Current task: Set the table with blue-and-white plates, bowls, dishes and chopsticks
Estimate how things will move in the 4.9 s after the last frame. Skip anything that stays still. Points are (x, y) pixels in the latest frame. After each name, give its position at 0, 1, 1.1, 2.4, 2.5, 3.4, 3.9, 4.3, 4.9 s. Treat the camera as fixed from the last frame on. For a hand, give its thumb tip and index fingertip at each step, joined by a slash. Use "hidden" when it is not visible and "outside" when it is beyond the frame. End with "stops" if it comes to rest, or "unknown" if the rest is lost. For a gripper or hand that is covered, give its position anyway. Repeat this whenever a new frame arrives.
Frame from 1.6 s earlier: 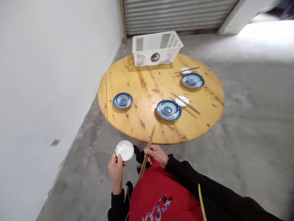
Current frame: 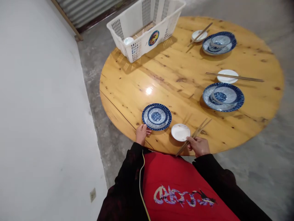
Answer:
small white dish: (181, 132) (177, 121) (176, 121) (177, 117) stops
pair of wooden chopsticks: (192, 137) (186, 128) (185, 128) (188, 122) (188, 121) (178, 120) stops
left hand: (148, 123)/(147, 128) (146, 119)/(147, 121) (146, 119)/(146, 121) (147, 119)/(144, 123) (146, 118)/(144, 123) (180, 135)/(177, 138) (181, 133)/(177, 138) (181, 133)/(177, 137) (179, 135)/(177, 138)
right hand: (185, 137)/(187, 142) (183, 127)/(183, 130) (183, 127)/(183, 129) (183, 122)/(182, 124) (184, 121)/(183, 123) (171, 121)/(175, 125) (177, 118)/(177, 124) (178, 119)/(177, 123) (176, 118)/(177, 121)

